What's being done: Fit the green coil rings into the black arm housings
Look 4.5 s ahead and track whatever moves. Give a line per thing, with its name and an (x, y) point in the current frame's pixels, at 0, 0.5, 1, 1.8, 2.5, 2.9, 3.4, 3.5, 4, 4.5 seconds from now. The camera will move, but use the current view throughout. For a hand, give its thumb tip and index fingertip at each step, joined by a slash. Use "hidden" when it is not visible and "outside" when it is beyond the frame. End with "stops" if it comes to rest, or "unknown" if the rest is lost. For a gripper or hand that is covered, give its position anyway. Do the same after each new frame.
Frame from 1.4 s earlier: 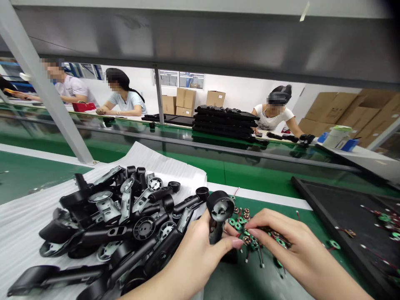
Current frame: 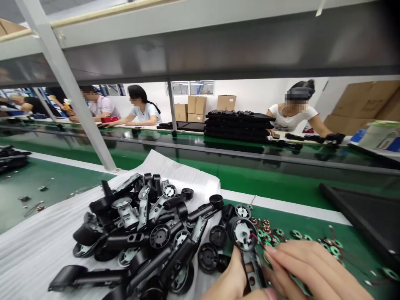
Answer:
black arm housing: (246, 243) (246, 240) (248, 237) (273, 231) (289, 230) (286, 234) (262, 248) (258, 261) hidden hidden
green coil ring with wires: hidden hidden (270, 252) (277, 253) (271, 251) (269, 251) (261, 251) (266, 256) (263, 241) (261, 244)
left hand: (283, 296)/(271, 249) (273, 286)/(263, 254) (267, 269)/(258, 260) (249, 249)/(252, 264) (259, 263)/(259, 261) (264, 273)/(257, 275) (261, 277)/(253, 274) (266, 287)/(253, 275) (264, 261)/(259, 261) (260, 269)/(251, 268)

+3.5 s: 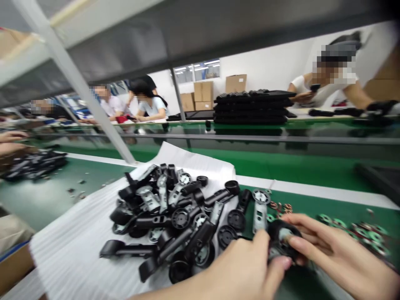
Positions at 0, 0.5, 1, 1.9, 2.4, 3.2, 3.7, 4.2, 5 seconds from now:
black arm housing: (279, 239) hidden hidden (211, 139) (187, 133) stops
black arm housing: (223, 193) (223, 193) (223, 193) (223, 193) (225, 191) (251, 177) (256, 197) (236, 175) hidden
green coil ring with wires: (285, 235) (281, 222) (280, 225) hidden hidden hidden hidden hidden hidden
left hand: (285, 263)/(271, 252) (283, 240)/(277, 240) (279, 247)/(269, 246) (211, 144)/(206, 140) (233, 204)/(228, 191) (264, 190)/(254, 188) (263, 218)/(259, 206) (261, 187)/(245, 184) unknown
right hand: (282, 239)/(271, 225) (287, 229)/(273, 208) (285, 229)/(269, 222) (291, 199)/(280, 195) (281, 195)/(281, 199) (272, 200)/(265, 206) (268, 214)/(254, 213) (263, 205)/(255, 207) (279, 197)/(273, 201)

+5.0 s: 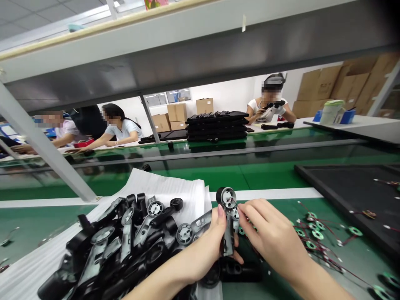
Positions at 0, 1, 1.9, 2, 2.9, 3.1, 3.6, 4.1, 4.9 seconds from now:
black arm housing: hidden (228, 205) (230, 204) (231, 204) (235, 207) (236, 206) (235, 206) (238, 209) (237, 215)
right hand: (242, 213)/(238, 218) (243, 218)/(236, 208) (244, 218)/(238, 210) (244, 219)/(238, 210) (246, 210)/(246, 198) (248, 214)/(240, 198) (250, 215)/(246, 210) (247, 215)/(250, 199) (243, 215)/(239, 206)

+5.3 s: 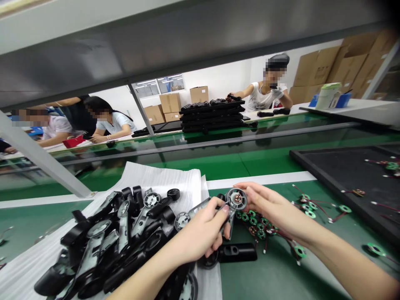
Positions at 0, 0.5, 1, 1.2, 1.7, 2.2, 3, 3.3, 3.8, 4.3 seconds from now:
black arm housing: (233, 203) (196, 154) (185, 161) stops
black arm housing: (190, 216) (190, 216) (190, 216) (203, 205) (199, 187) (211, 187) (217, 186) (224, 199) (215, 185) (217, 185)
left hand: (230, 205)/(228, 216) (199, 158)/(195, 158) (204, 179)/(197, 179) (204, 218)/(201, 203) (204, 184)/(195, 157) (205, 173)/(200, 178) (229, 204)/(218, 186) (230, 215)/(226, 201) (230, 205)/(222, 190) (225, 189)/(219, 184)
right hand: (246, 188)/(235, 189) (268, 191)/(266, 208) (357, 201)/(309, 226) (349, 202)/(311, 225) (291, 184)/(300, 191) (260, 183)/(259, 194) (241, 209)/(228, 212) (237, 214)/(228, 216) (237, 212)/(235, 220) (241, 200)/(239, 206)

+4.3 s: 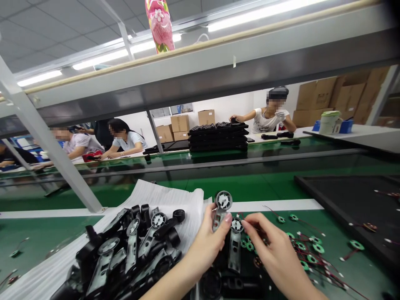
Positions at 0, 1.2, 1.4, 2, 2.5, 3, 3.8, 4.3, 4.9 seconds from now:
black arm housing: (221, 208) (235, 219) (235, 219) (236, 221) (232, 219) (230, 218) (235, 222) (235, 224) (237, 226)
green coil ring with wires: (248, 244) hidden hidden (247, 241) (239, 227) (246, 222) (241, 225) stops
left hand: (229, 213)/(224, 207) (237, 223)/(237, 213) (240, 224)/(235, 211) (240, 231)/(240, 219) (233, 225)/(236, 216) (229, 226)/(234, 216) (240, 232)/(243, 216) (241, 236)/(239, 218) (241, 233)/(237, 214)
right hand: (245, 225)/(243, 232) (245, 229)/(246, 242) (245, 228)/(243, 233) (246, 227)/(242, 230) (244, 234)/(241, 223) (247, 224)/(242, 223) (243, 225)/(242, 215) (242, 223)/(237, 215) (245, 226)/(242, 219)

